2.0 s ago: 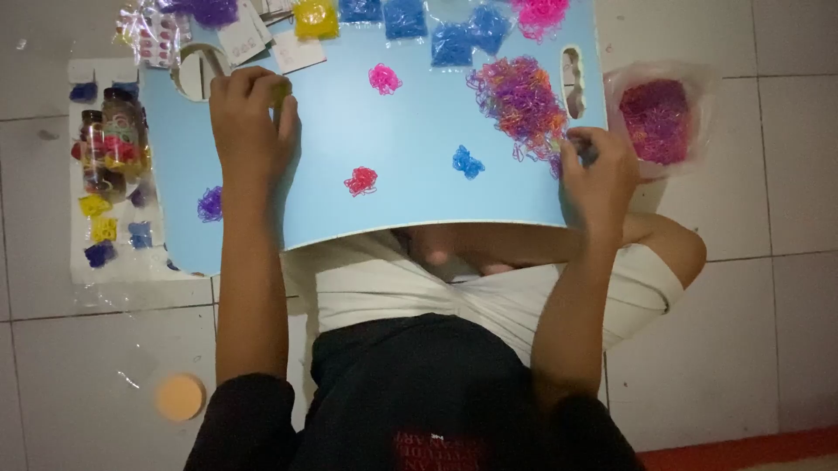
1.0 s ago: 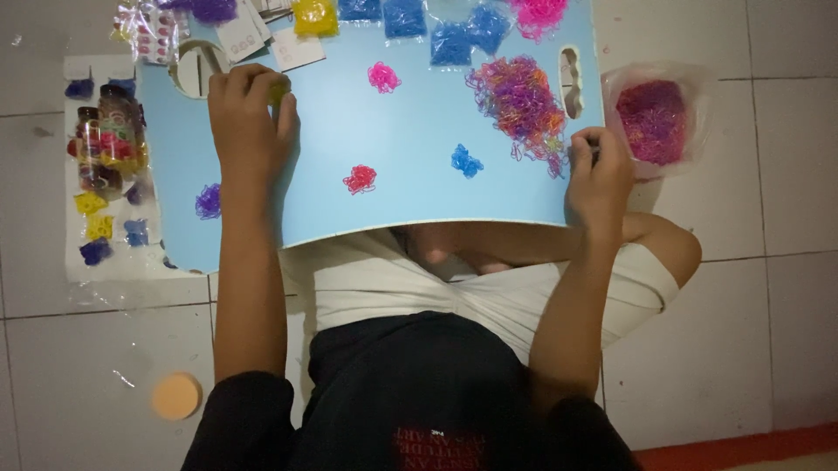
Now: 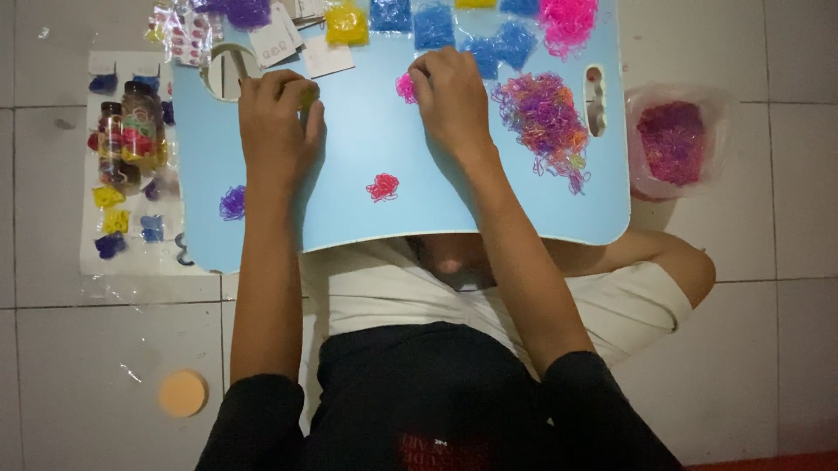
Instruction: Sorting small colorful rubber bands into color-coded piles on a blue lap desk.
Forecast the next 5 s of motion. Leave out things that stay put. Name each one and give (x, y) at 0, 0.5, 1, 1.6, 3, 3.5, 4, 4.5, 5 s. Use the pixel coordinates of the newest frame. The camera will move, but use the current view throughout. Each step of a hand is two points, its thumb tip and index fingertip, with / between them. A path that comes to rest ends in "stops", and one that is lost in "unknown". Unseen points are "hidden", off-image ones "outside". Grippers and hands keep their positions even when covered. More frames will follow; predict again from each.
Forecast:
pink rubber band: (411, 71) (396, 81) hidden hidden hidden hidden hidden hidden hidden
left hand: (315, 108)/(313, 89) (315, 107)/(306, 73) (313, 106)/(308, 77) stops
right hand: (416, 74)/(414, 72) (403, 99)/(398, 88) (495, 123)/(493, 112) (574, 164)/(578, 151) (538, 179)/(538, 171) (543, 166)/(547, 166) (547, 170)/(545, 170) stops

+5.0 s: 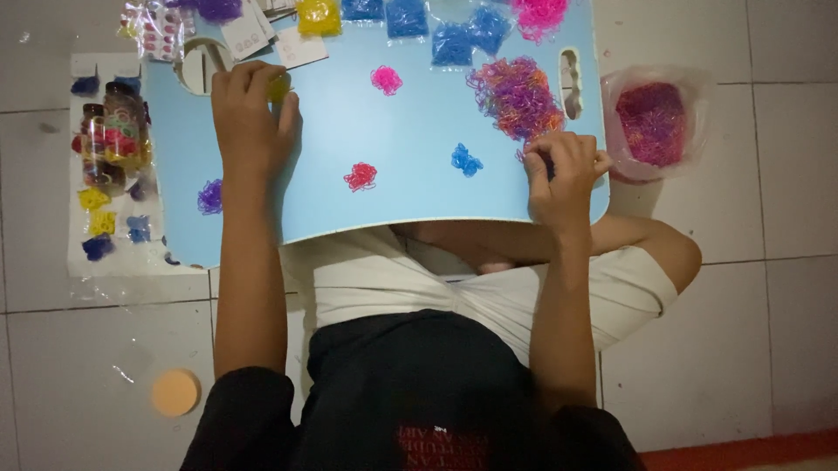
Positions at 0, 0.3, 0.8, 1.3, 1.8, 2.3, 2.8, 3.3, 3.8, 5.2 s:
blue rubber band: hidden hidden hidden (527, 147) (475, 146) (445, 149) hidden hidden hidden hidden
left hand: (289, 98)/(281, 72) (291, 96)/(282, 71) (289, 97)/(282, 72) (288, 97)/(281, 71) (288, 97)/(280, 71) (288, 95)/(281, 70) (288, 97)/(281, 68) (302, 94)/(297, 61) (476, 170)/(488, 151) (367, 165)/(362, 158)
right hand: (528, 155)/(525, 152) (517, 159)/(522, 150) (518, 151)/(520, 149) (530, 150)/(525, 150) (474, 157)/(473, 144) (449, 159)/(445, 149) (517, 158)/(522, 147) (518, 155)/(522, 148) (513, 149)/(515, 153) (541, 155)/(541, 152)

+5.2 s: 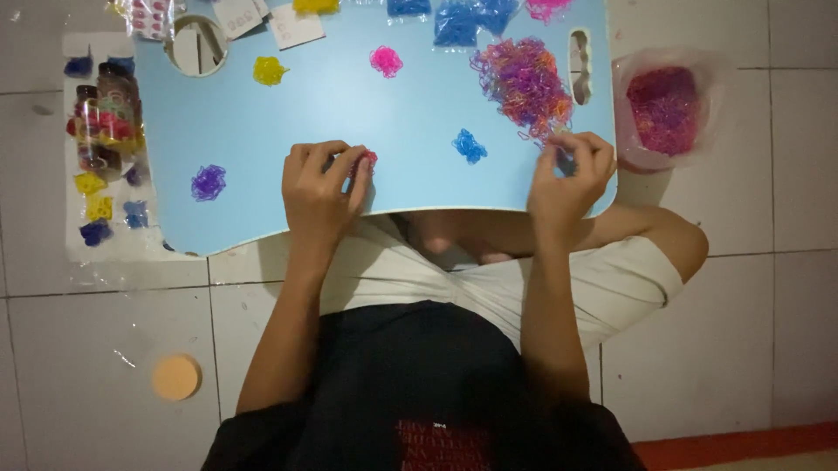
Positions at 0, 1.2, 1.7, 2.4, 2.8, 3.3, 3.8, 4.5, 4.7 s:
purple rubber band: (549, 141) (411, 175) (407, 169) (396, 166) (307, 149) (196, 166) hidden hidden hidden
left hand: (368, 156)/(363, 148) (406, 178)/(405, 174) (405, 168)/(399, 172) (394, 162)/(389, 162) (307, 150)/(306, 150) (193, 168)/(198, 166) (227, 173)/(213, 166) (294, 110)/(287, 100) (348, 56)/(343, 58)
right hand: (547, 147)/(548, 144) (409, 178)/(413, 159) (404, 169)/(405, 161) (412, 166)/(412, 158) (411, 169)/(408, 161) (408, 173)/(405, 159) (404, 175)/(402, 161) (408, 178)/(405, 166) (414, 184)/(412, 177)

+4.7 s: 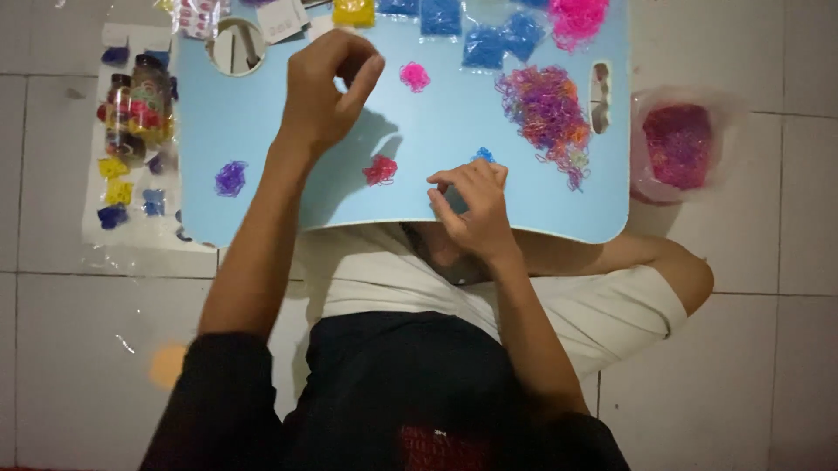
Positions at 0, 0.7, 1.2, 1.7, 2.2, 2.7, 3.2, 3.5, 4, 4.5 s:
yellow rubber band: hidden hidden (582, 162) (591, 162) (603, 154) (426, 134) (301, 39) (297, 53) (302, 48) hidden
left hand: (379, 67)/(374, 68) (407, 91)/(401, 97) (407, 90)/(403, 95) (408, 92)/(402, 97) (410, 100)/(404, 98) (425, 148)/(432, 132) (297, 37)/(288, 38) (290, 51)/(287, 44) (296, 49)/(290, 42) (320, 83)/(313, 70)
right hand: (432, 194)/(430, 187) (614, 165)/(613, 155) (587, 167)/(591, 164) (600, 164)/(597, 160) (602, 156)/(603, 154) (427, 134)/(425, 131) (417, 141)/(414, 133) stops

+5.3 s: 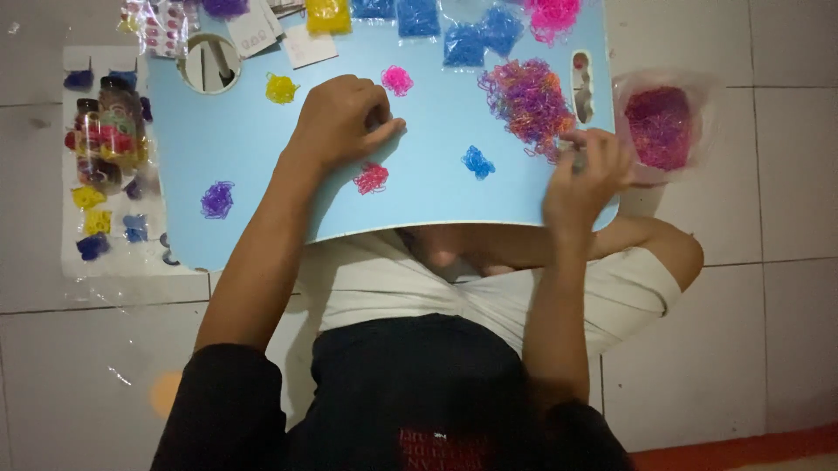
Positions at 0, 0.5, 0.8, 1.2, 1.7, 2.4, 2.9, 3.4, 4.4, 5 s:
right hand: (568, 153)/(561, 139) (573, 151)/(575, 143) (567, 144)/(572, 133) (579, 143)/(575, 139) (578, 144)/(574, 137) (579, 154)/(579, 143) (582, 152)/(577, 146) (580, 160)/(577, 148) (560, 180)/(568, 156) (564, 167)/(568, 159)

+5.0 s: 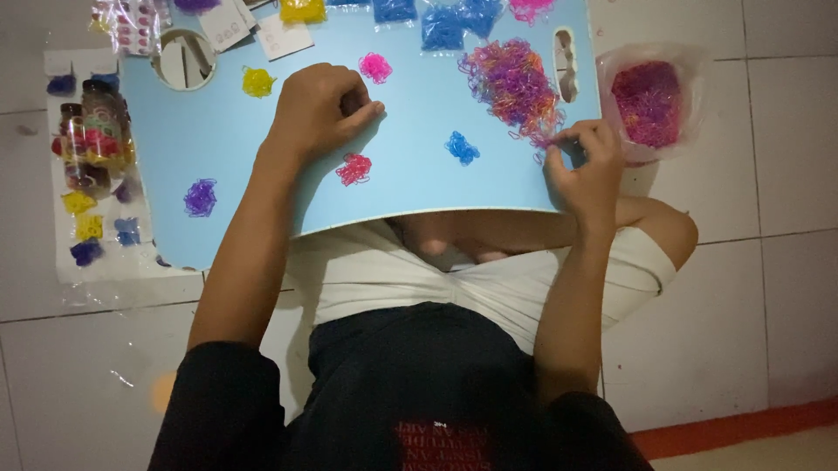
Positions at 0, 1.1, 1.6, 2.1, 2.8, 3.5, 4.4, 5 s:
right hand: (554, 151)/(558, 142) (557, 151)/(561, 146) (559, 148)/(562, 143) (562, 150)/(569, 141) (562, 159)/(564, 152) (545, 147)/(550, 140) (534, 153)/(534, 143) (522, 146)/(525, 143)

